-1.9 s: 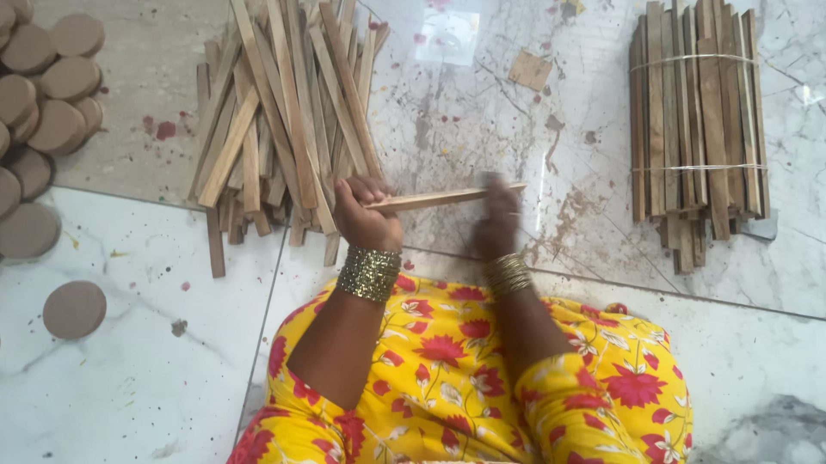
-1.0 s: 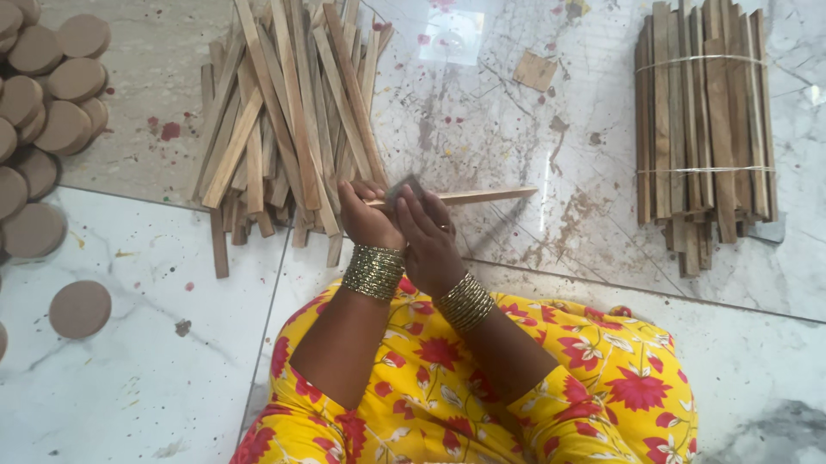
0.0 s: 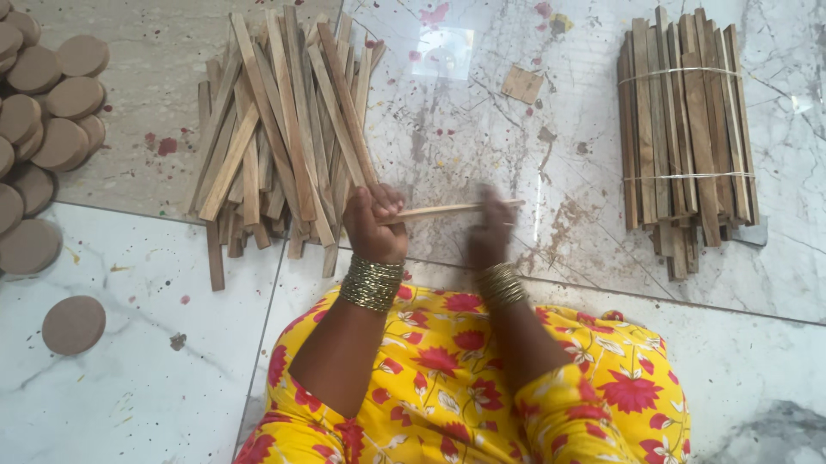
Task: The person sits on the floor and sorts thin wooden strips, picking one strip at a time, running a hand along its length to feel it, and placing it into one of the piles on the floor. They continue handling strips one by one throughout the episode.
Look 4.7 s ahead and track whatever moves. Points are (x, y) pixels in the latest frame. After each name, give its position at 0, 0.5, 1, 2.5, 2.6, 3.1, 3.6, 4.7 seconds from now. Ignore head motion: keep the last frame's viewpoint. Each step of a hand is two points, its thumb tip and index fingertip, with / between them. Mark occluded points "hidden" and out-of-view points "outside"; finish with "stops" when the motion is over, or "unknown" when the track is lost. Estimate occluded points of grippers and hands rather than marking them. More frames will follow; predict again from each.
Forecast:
small dark sandpaper piece: (488, 196) (510, 205) (497, 195) (387, 201) (390, 201) (391, 200) (425, 197) (480, 190)
left hand: (358, 188)/(373, 214) (345, 190)/(359, 219) (332, 183)/(348, 211) (326, 189)/(346, 208) (308, 194)/(334, 209) (324, 187)/(340, 209) (328, 191)/(344, 206) (330, 186)/(346, 205)
right hand: (490, 226)/(484, 186) (506, 220)/(503, 190) (495, 221)/(489, 184) (417, 235)/(400, 209) (418, 244)/(397, 213) (417, 245)/(407, 208) (442, 233)/(432, 195) (479, 225)/(477, 184)

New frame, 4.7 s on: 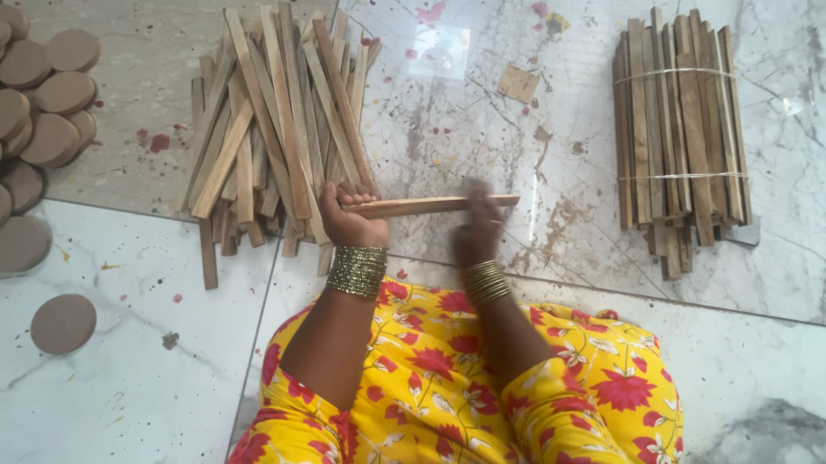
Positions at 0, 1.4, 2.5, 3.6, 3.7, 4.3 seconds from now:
light wooden strip: (430, 205) (423, 207) (412, 210) (424, 211) (422, 212) (430, 208)
small dark sandpaper piece: (476, 189) (435, 218) (494, 203) (469, 197) (419, 198) (434, 200)
left hand: (326, 184)/(342, 204) (311, 187)/(333, 207) (302, 185)/(331, 193) (322, 183)/(333, 204) (323, 184)/(333, 204) (348, 177)/(354, 196)
right hand: (475, 224)/(473, 183) (435, 239)/(425, 217) (492, 230)/(492, 196) (461, 237)/(470, 190) (435, 244)/(426, 202) (448, 229)/(434, 198)

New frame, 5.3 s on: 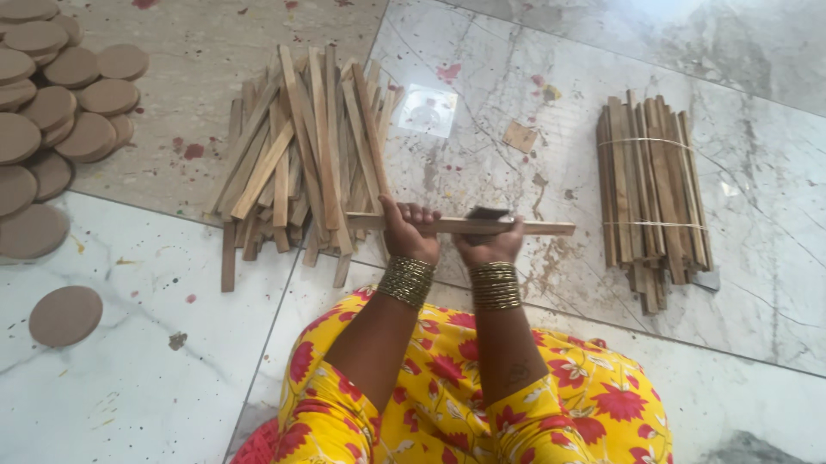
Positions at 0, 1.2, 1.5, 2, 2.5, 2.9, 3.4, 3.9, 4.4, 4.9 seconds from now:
light wooden strip: (461, 226) (389, 230) (388, 229) (389, 221) (387, 224) (389, 226) (387, 228) (377, 229) stops
small dark sandpaper piece: (488, 214) (454, 234) (464, 235) (440, 232) (479, 236) (481, 238) (449, 236) (453, 236) (468, 239) (432, 231)
left hand: (376, 195)/(402, 215) (348, 205)/(351, 218) (351, 209)/(351, 219) (344, 187)/(345, 193) (328, 191)/(339, 195) (333, 194)/(341, 198) (334, 197)/(339, 204) (308, 198)/(334, 210) (311, 202)/(328, 218) (333, 205)/(334, 215)
right hand: (531, 224)/(505, 211) (459, 262)/(459, 230) (460, 267)/(456, 229) (458, 267)/(450, 232) (465, 263)/(466, 228) (467, 264)/(472, 231) (458, 266)/(449, 233) (458, 257)/(457, 230) (459, 258)/(459, 231) (454, 267)/(437, 233)

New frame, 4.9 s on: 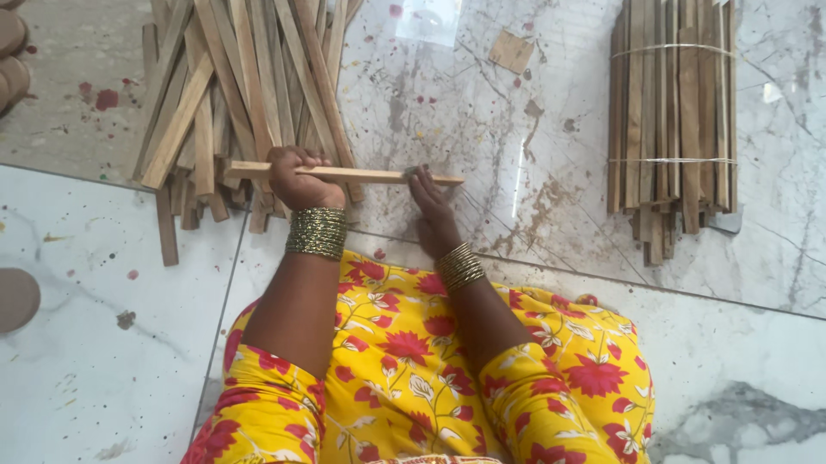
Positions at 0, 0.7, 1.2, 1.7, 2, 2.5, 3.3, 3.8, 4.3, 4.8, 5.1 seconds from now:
light wooden strip: (346, 174) (354, 176) (357, 171) (356, 172) (360, 171) (359, 173) (368, 177) (375, 166) (423, 143) (442, 144) (444, 161)
small dark sandpaper piece: (414, 173) (410, 169) (456, 169) (462, 173) (470, 174) (428, 168) (411, 173) (465, 174) (439, 135) (393, 126) (480, 172)
left hand: (290, 153)/(293, 165) (300, 149)/(302, 163) (284, 147)/(280, 150) (276, 137)/(285, 145) (292, 142)/(291, 141) (269, 136)/(302, 159) (294, 141)/(307, 159) (327, 146)/(324, 150) (308, 127)/(366, 91) (367, 128)/(390, 87) (391, 158)/(410, 111)
right hand: (440, 212)/(420, 175) (437, 207)/(422, 168) (453, 202)/(446, 164) (450, 199)/(449, 165) (456, 198)/(451, 166) (442, 204)/(431, 166) (442, 219)/(423, 176) (458, 200)/(460, 167) (447, 181)/(445, 132) (424, 188)/(400, 132) (484, 197)/(477, 159)

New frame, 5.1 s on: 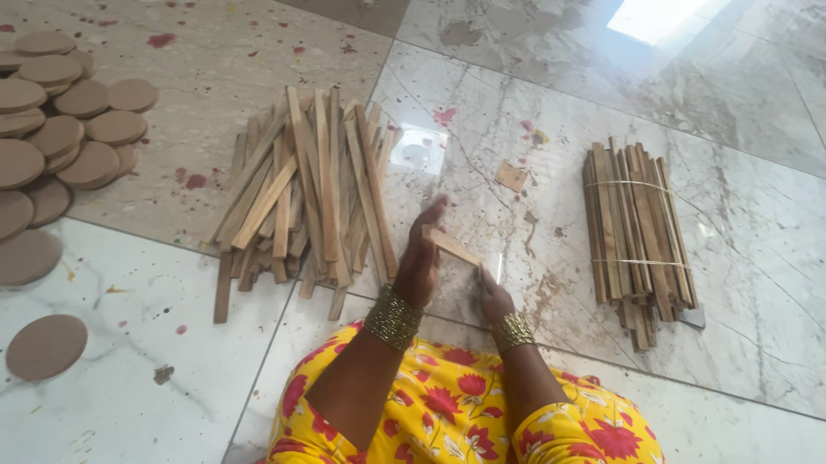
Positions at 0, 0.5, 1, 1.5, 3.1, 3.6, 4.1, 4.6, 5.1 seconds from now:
light wooden strip: (461, 253) (469, 255) (471, 258) (471, 244) (332, 150) (325, 160) stops
small dark sandpaper piece: (481, 269) (437, 237) (496, 267) (437, 246) (476, 321) (528, 295) (561, 288) (616, 314) (659, 329)
brown wooden strip: (653, 245) (653, 245) (653, 245) (653, 245) (653, 245) (653, 245) (653, 245) (625, 249) (619, 269)
left hand: (427, 242)/(440, 210) (432, 250)/(425, 207) (434, 246)/(417, 205) (419, 236)/(417, 209) (341, 199)/(299, 177) unknown
right hand: (485, 291)/(479, 258) (458, 292)/(446, 238) (494, 289)/(494, 253) (451, 289)/(438, 250) (492, 341)/(476, 309) (535, 317)/(531, 288) (560, 300)/(568, 278) (609, 321)/(622, 308) (646, 339)/(658, 321)

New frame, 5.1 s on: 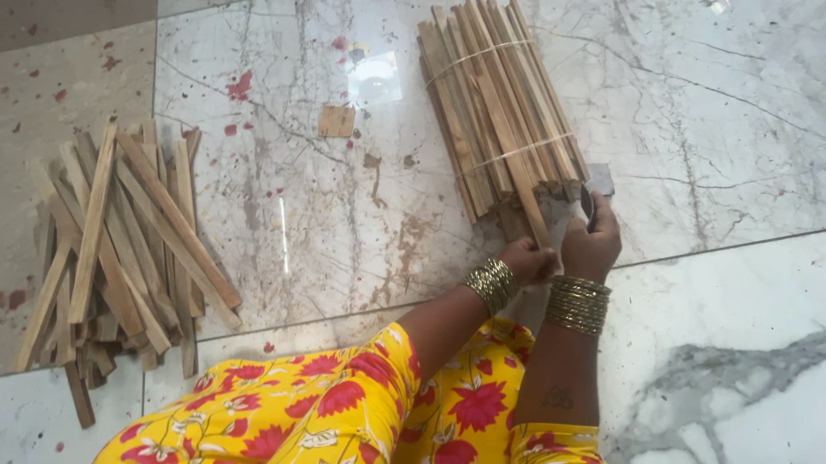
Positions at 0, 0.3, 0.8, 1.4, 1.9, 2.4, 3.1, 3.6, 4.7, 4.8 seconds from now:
small dark sandpaper piece: (587, 204) (595, 198) (520, 202) (346, 243) (390, 230) (380, 227) (416, 221) (351, 224) (308, 238) (306, 237)
brown wooden strip: (511, 161) (527, 207) (489, 245) (289, 295) (237, 292) (266, 277) (286, 270) (294, 263) stops
left hand: (557, 243)/(554, 246) (571, 299)/(567, 291) (504, 313)/(508, 298) (266, 281)/(312, 270) (234, 284)/(241, 270) (227, 262)/(244, 267) (240, 261)/(259, 261) (229, 255)/(248, 261) (223, 253)/(254, 257) (221, 255)/(251, 257)
right hand: (574, 222)/(585, 194) (585, 223)/(596, 192) (519, 228)/(515, 189) (364, 280)/(343, 238) (392, 254)/(379, 222) (391, 256)/(371, 222) (409, 244)/(403, 209) (383, 259)/(352, 225) (360, 269)/(319, 242) (352, 270)/(314, 242)

